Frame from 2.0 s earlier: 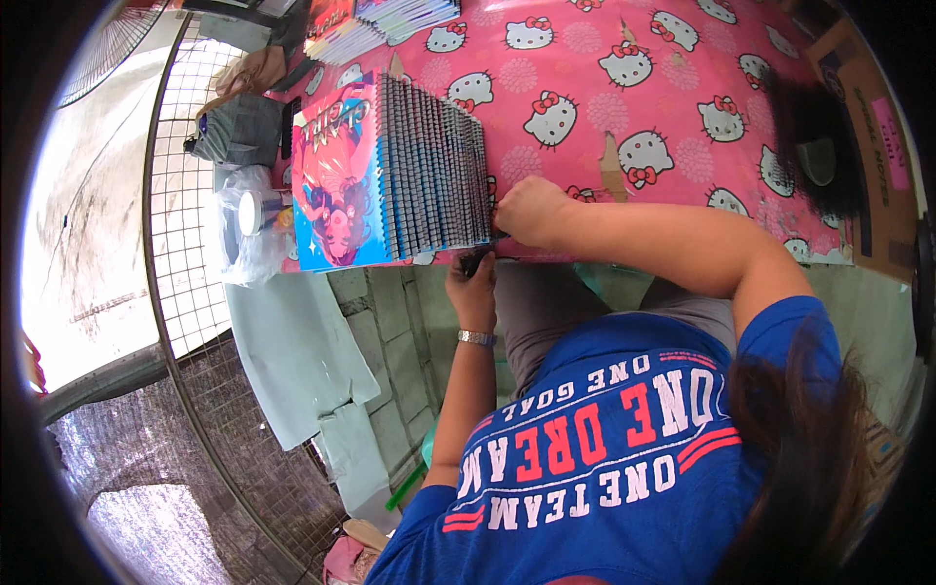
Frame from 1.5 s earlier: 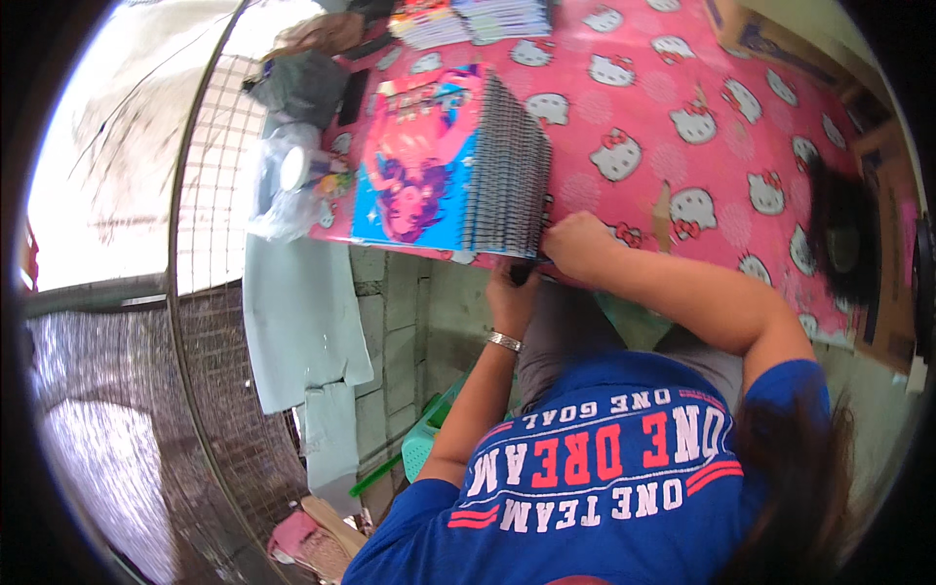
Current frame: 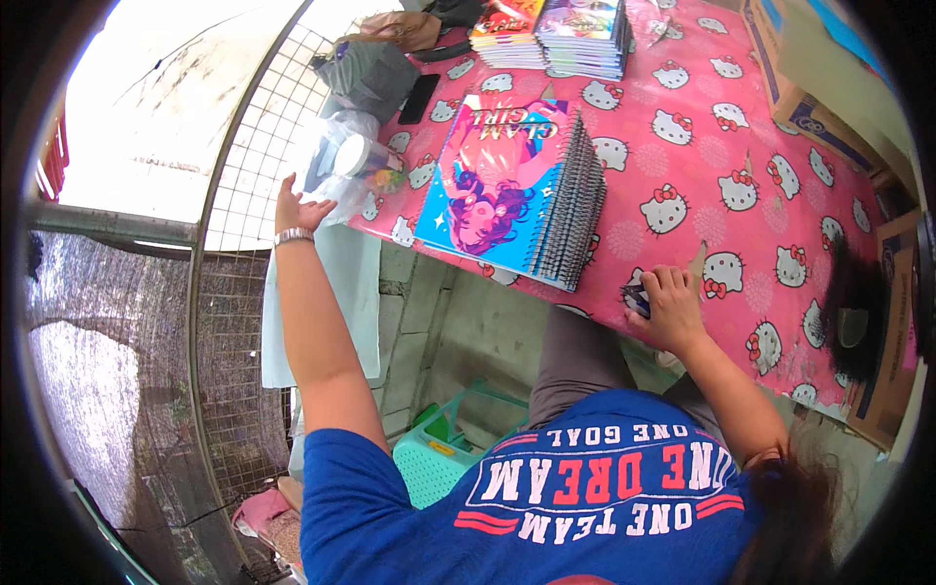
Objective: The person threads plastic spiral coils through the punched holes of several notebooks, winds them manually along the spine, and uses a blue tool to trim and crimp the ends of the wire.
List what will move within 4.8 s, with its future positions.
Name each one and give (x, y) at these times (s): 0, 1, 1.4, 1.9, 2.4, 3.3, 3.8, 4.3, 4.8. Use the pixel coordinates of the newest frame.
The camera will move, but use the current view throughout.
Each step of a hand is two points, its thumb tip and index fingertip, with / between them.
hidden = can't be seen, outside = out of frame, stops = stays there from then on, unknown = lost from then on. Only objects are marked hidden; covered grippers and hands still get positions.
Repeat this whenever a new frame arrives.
blue-handled cutting pliers: (636, 300) (583, 283) (577, 283) (587, 275) (591, 278) (581, 280) (597, 282) stops
left hand: (291, 172)/(302, 195) (552, 224)/(532, 199) (549, 224)/(529, 201) (550, 225)/(530, 200) (547, 224)/(529, 201) (541, 225)/(523, 201) (534, 220)/(521, 201) (539, 221)/(521, 201) (532, 217)/(521, 199)
right hand: (638, 307)/(646, 276) (580, 304)/(568, 277) (584, 307)/(572, 285) (594, 288)/(584, 260) (597, 285)/(587, 256) (587, 304)/(577, 287) (594, 297)/(587, 270) (597, 303)/(588, 269) (596, 289)/(591, 264)

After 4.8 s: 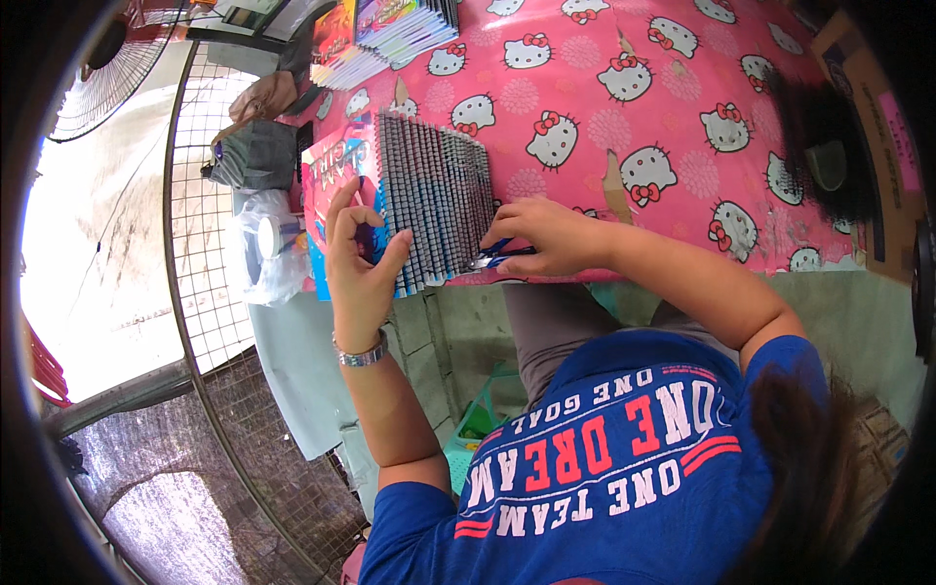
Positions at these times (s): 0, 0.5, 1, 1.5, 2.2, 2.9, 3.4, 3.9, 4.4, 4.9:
blue-handled cutting pliers: (499, 256) (496, 258) (502, 257) (512, 253) (507, 256) (513, 252) stops
right hand: (498, 266)/(488, 240) (506, 278)/(502, 263) (511, 279)/(503, 263) (513, 263)/(503, 242) (520, 280)/(514, 264) (523, 272)/(507, 245) (526, 268)/(512, 248) (525, 261)/(513, 240) (528, 263)/(515, 241) (528, 265)/(524, 251)

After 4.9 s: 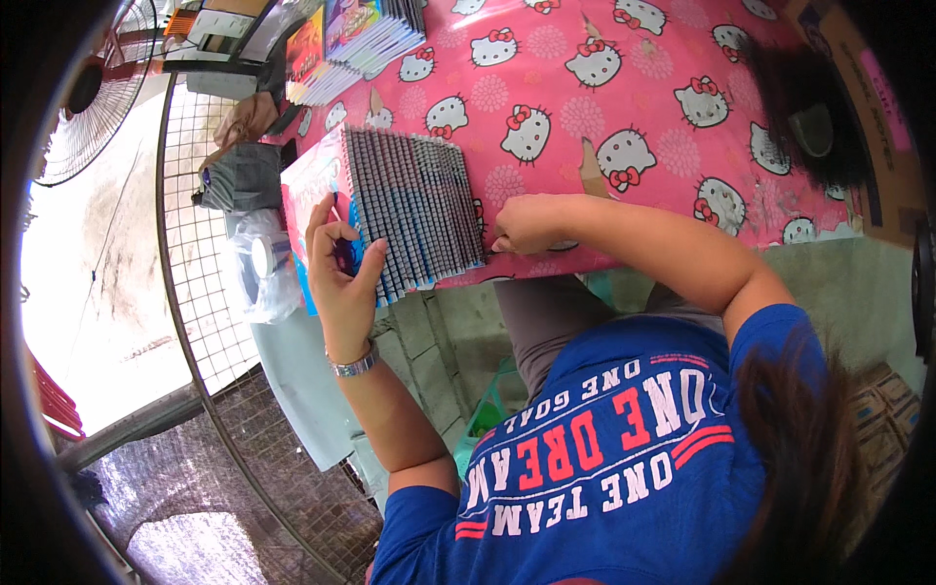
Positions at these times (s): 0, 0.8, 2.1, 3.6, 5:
stack of Glam Girl spiral notebooks: (377, 214) (377, 214) (377, 214) (389, 220) (393, 195)
blue-handled cutting pliers: (500, 244) (495, 245) (498, 255) (553, 174) (553, 174)
left hand: (378, 244)/(353, 242) (377, 248)/(352, 244) (380, 244)/(355, 243) (429, 270)/(437, 247) (348, 265)/(359, 242)
right hand: (513, 262)/(509, 248) (508, 262)/(502, 247) (517, 266)/(502, 240) (404, 152)/(412, 168) (481, 180)/(498, 161)

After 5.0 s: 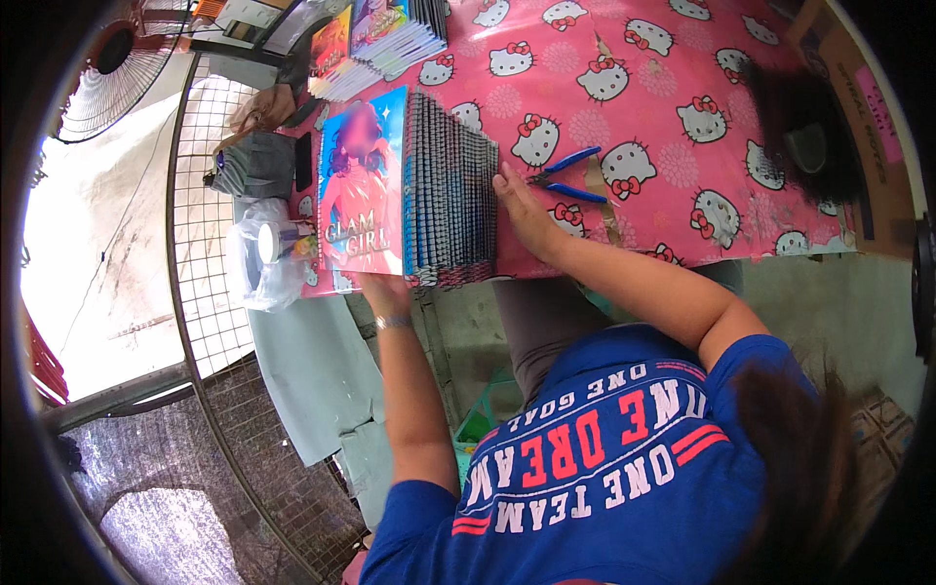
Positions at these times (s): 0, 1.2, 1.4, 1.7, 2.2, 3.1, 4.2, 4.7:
blue-handled cutting pliers: (563, 175) (563, 175) (570, 180) (548, 164) (455, 223) (449, 223) (469, 225) (473, 234)
left hand: (355, 253)/(367, 232) (335, 233)/(315, 195) (381, 186)/(337, 141) (417, 167)/(375, 121) (423, 275)/(419, 286) (429, 267)/(437, 271) (442, 264)/(439, 264) (447, 265)/(448, 265)
right hand: (495, 178)/(510, 164) (500, 200)/(495, 143) (590, 204)/(572, 157) (562, 189)/(530, 157) (465, 202)/(431, 193) (474, 198)/(478, 193) (480, 194)/(480, 187) (485, 205)/(486, 200)

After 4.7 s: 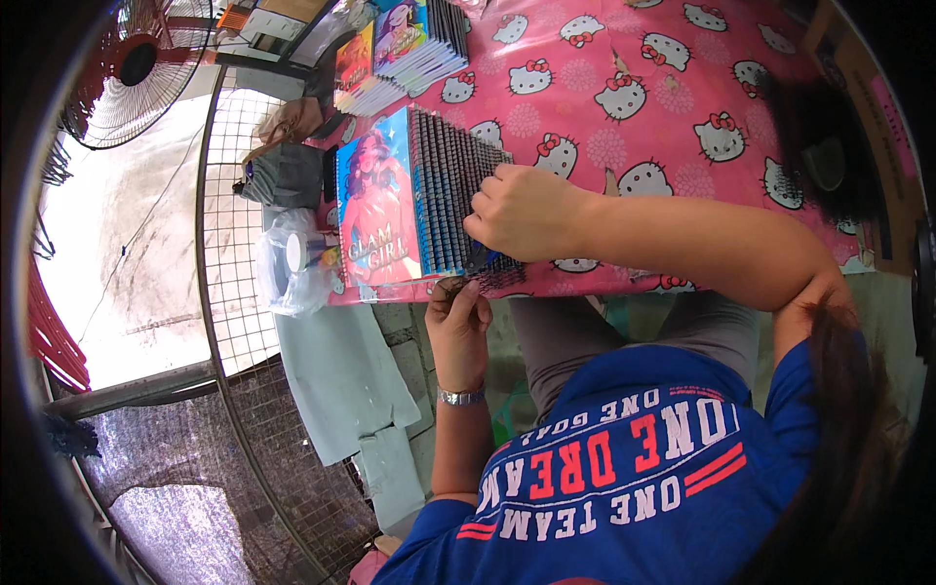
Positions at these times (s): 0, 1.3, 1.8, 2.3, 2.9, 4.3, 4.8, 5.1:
blue-handled cutting pliers: (486, 257) (493, 250) (495, 255) (503, 246) (514, 241) (523, 244) (515, 253) (525, 249)
left hand: (463, 284)/(465, 284) (474, 287)/(470, 286) (483, 279)/(478, 281) (485, 281)/(481, 281) (483, 284)/(479, 285) (495, 280)/(486, 280) stops
right hand: (499, 228)/(500, 223) (506, 226)/(510, 220) (514, 227)/(514, 221) (519, 222)/(517, 215) (521, 221)/(518, 213) (533, 228)/(538, 222) (528, 237)/(527, 228) (537, 234)/(537, 225)

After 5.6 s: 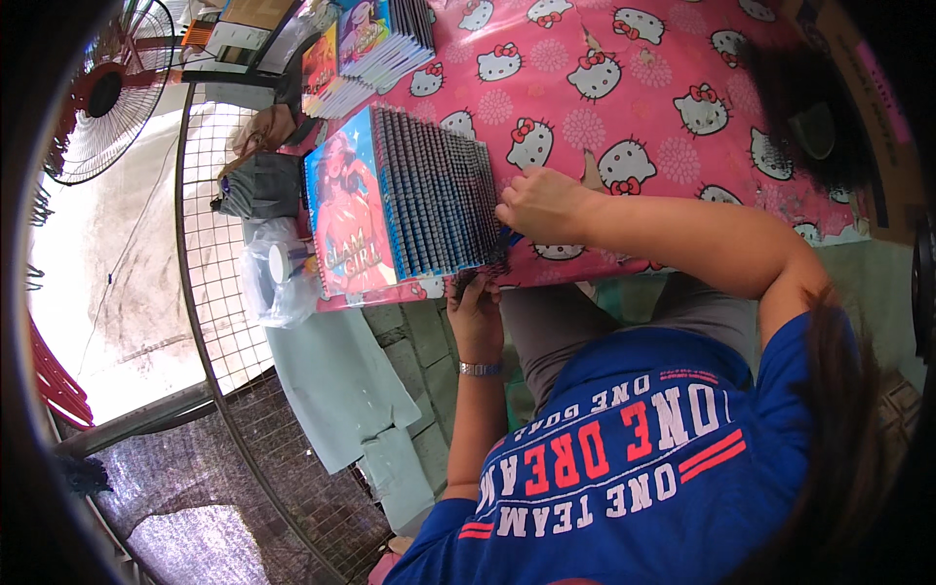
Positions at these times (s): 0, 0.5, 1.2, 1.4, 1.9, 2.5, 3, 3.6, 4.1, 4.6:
left hand: (482, 275)/(472, 273) (490, 274)/(479, 272) (500, 267)/(493, 264) (499, 266)/(491, 264) (495, 269)/(489, 268) (496, 270)/(489, 267) (496, 269)/(491, 266) (505, 265)/(499, 266) stops

